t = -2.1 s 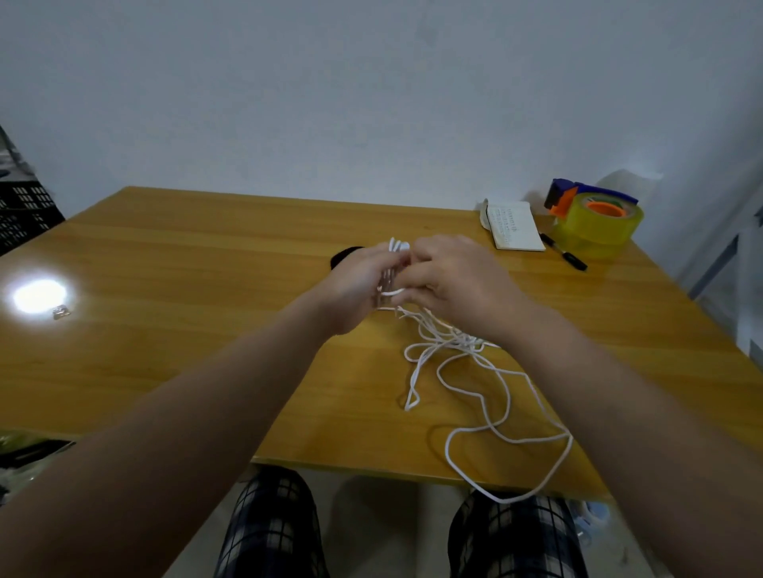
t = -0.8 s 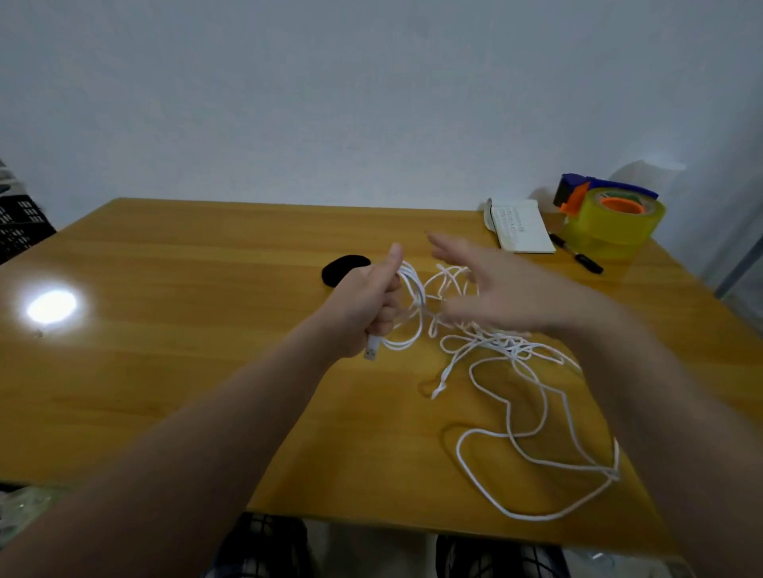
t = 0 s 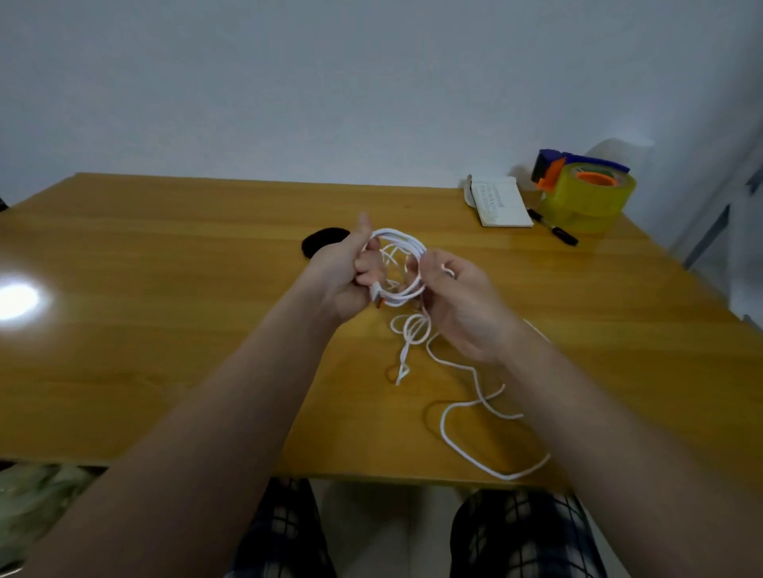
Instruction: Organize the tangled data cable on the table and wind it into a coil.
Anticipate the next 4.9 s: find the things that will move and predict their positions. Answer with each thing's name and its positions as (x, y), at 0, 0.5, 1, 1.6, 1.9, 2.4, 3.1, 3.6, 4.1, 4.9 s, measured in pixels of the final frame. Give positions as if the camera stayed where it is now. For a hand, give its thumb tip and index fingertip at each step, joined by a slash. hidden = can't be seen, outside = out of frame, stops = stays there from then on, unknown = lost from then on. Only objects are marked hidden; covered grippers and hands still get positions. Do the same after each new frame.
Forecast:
white USB data cable: (415, 288) (385, 298) (407, 326) (398, 308) (429, 315) (399, 279) (389, 301) (408, 338) (416, 347) (423, 341)
left hand: (367, 215)/(371, 245) (352, 232)/(357, 249) (410, 293)/(371, 300) (348, 241)/(345, 277) (373, 223)/(370, 272) (340, 211)/(343, 229) (389, 246)/(394, 261) (418, 278)/(415, 307) (390, 243)/(397, 300) (409, 217)/(427, 285)
right hand: (413, 251)/(408, 269) (387, 282)/(392, 287) (483, 228)/(464, 243) (450, 288)/(435, 286) (461, 249)/(461, 294) (436, 305)/(427, 289) (414, 311)/(405, 303) (396, 298)/(425, 283) (407, 316)/(395, 268) (412, 261)/(424, 279)

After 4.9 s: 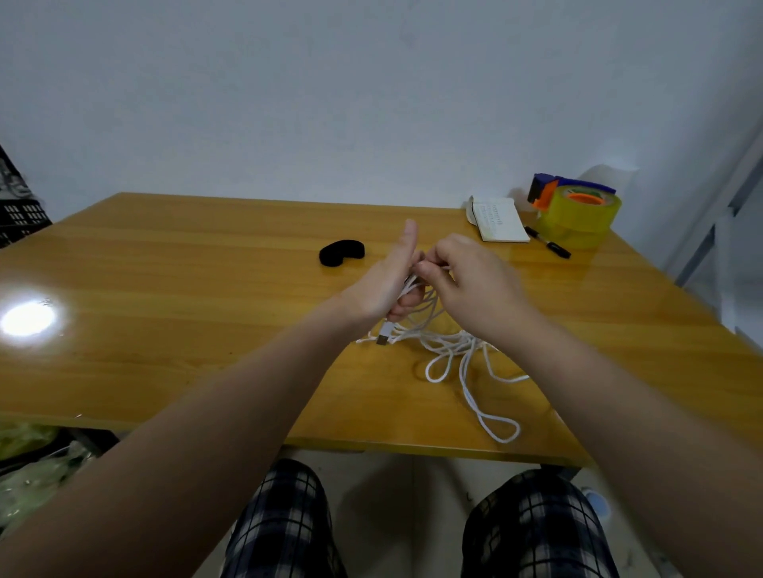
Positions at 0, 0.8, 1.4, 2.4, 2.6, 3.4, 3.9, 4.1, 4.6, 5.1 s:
white USB data cable: (427, 324) (439, 335) (433, 320) (429, 280) (410, 288) (341, 279) (363, 293) (374, 303) (368, 307) (374, 280)
left hand: (416, 219)/(431, 278) (416, 239)/(415, 259) (409, 244)/(418, 271) (388, 225)/(410, 230) (372, 216)/(376, 238) (318, 240)/(332, 251) (359, 250)/(365, 263) (392, 261)/(412, 269) (376, 264)/(380, 295) (351, 240)/(374, 239)
right hand: (418, 256)/(428, 271) (399, 289)/(409, 302) (457, 232)/(451, 278) (441, 243)/(425, 282) (442, 265)/(438, 283) (432, 335)/(418, 327) (406, 306)/(401, 316) (431, 265)/(416, 274) (421, 248)/(410, 241) (417, 287)/(416, 304)

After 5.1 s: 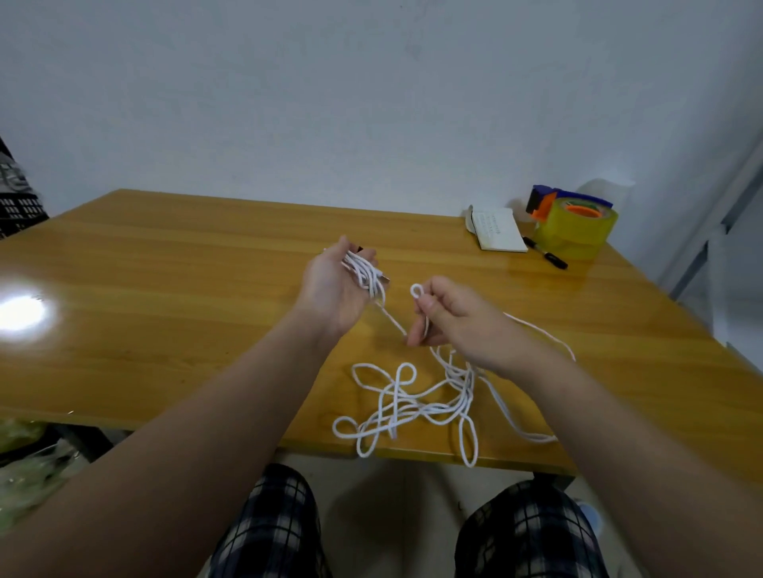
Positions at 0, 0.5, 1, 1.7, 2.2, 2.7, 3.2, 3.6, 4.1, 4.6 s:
white USB data cable: (374, 284) (403, 281) (403, 293) (441, 311) (430, 301) (376, 263) (367, 271) (375, 285) (418, 308) (453, 327)
left hand: (353, 243)/(375, 243) (419, 273)/(412, 300) (431, 294)/(394, 320) (416, 243)/(405, 288) (402, 236)/(416, 268) (369, 221)/(387, 227) (373, 233)/(387, 241) (380, 242)/(393, 254) (415, 247)/(446, 302) (438, 229)/(413, 284)
right hand: (417, 292)/(416, 309) (426, 272)/(419, 279) (458, 258)/(469, 275) (506, 263)/(497, 278) (472, 269)/(465, 275) (434, 314)/(416, 285) (411, 330)/(390, 320) (422, 310)/(409, 312) (438, 257)/(426, 260) (450, 260)/(421, 279)

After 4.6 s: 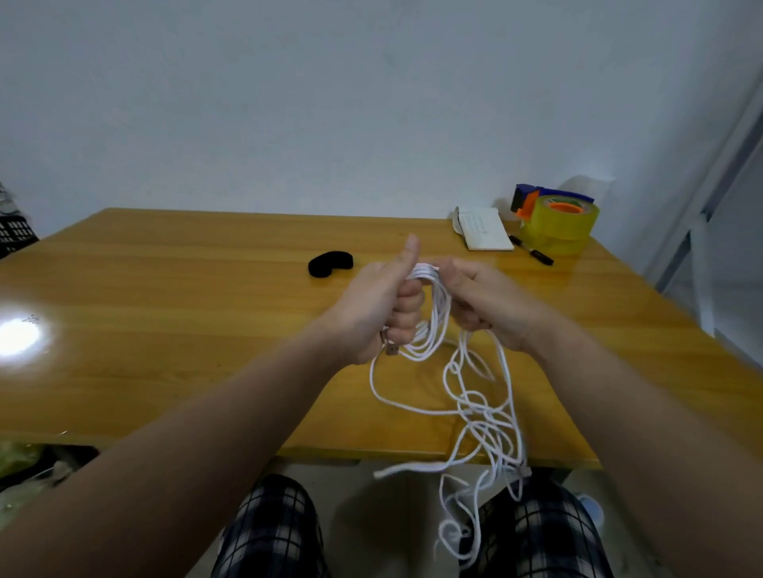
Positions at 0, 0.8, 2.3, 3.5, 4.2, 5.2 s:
white USB data cable: (436, 328) (437, 315) (359, 205) (382, 210) (373, 220) (387, 229)
left hand: (417, 234)/(395, 288) (419, 245)/(395, 276) (331, 155)/(317, 175) (361, 155)/(376, 163) (374, 167)/(375, 183) (414, 228)/(378, 251)
right hand: (429, 264)/(404, 283) (426, 262)/(420, 280) (415, 195)/(400, 197) (405, 248)/(407, 251) (384, 242)/(376, 243) (424, 219)/(454, 230)

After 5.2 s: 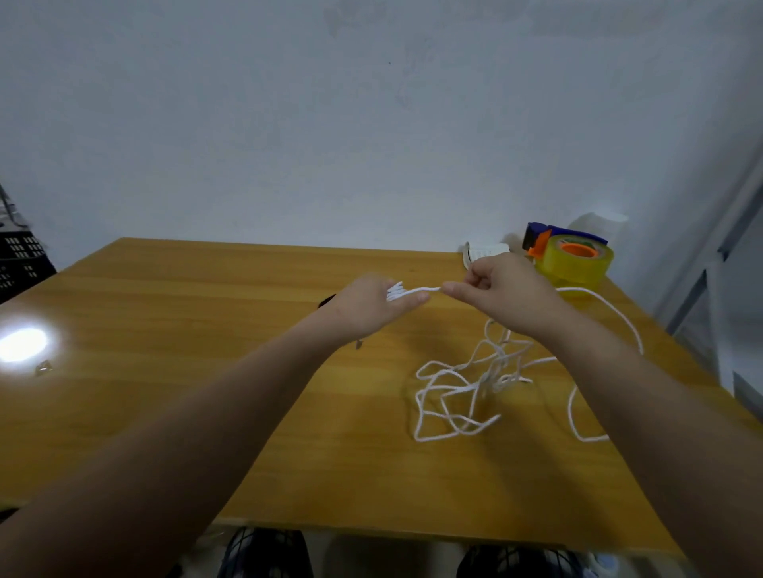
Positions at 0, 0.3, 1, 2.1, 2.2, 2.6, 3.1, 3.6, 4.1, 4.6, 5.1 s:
white USB data cable: (401, 292) (385, 308) (367, 316) (422, 341) (432, 331) (370, 275) (384, 291) (403, 316) (410, 295) (371, 281) (408, 318)
left hand: (428, 292)/(391, 312) (386, 254)/(371, 281) (343, 263)/(336, 290) (391, 251)/(393, 312) (391, 239)/(415, 295) (317, 219)/(334, 241) (333, 242)/(360, 253) (373, 247)/(395, 273) (378, 229)/(404, 246) (367, 238)/(367, 255) (422, 279)/(412, 306)
right hand: (439, 284)/(469, 297) (451, 301)/(448, 292) (450, 293)/(430, 304) (443, 257)/(451, 291) (436, 260)/(464, 299) (435, 309)/(433, 318) (452, 282)/(466, 302) (443, 304)/(439, 311) (442, 297)/(444, 331) (423, 345)/(402, 339) (417, 316)/(405, 323)

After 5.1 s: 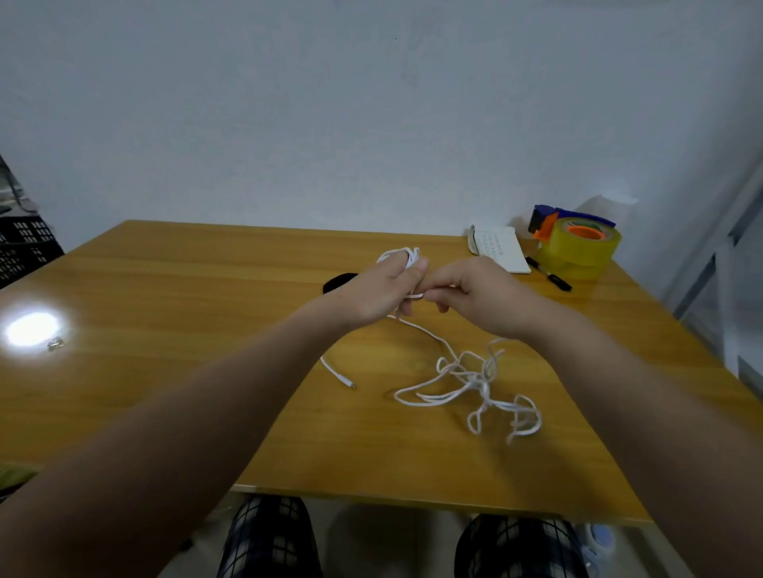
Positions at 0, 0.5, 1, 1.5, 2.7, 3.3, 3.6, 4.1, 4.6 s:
white USB data cable: (412, 294) (425, 316) (435, 331) (429, 345) (433, 322) (408, 318) (403, 296) (395, 291) (378, 287)
left hand: (426, 255)/(416, 283) (424, 262)/(410, 285) (426, 261)/(419, 284) (420, 281)/(427, 304) (424, 232)/(410, 278) (381, 247)/(379, 279) (379, 235)/(398, 251) (397, 244)/(404, 257) (384, 244)/(392, 262)
right hand: (422, 291)/(409, 299) (443, 264)/(435, 258) (418, 293)/(407, 292) (403, 320)/(401, 286) (426, 269)/(421, 266) (458, 274)/(483, 308) (450, 304)/(457, 338) (418, 350)/(393, 328) (428, 345)/(409, 339)

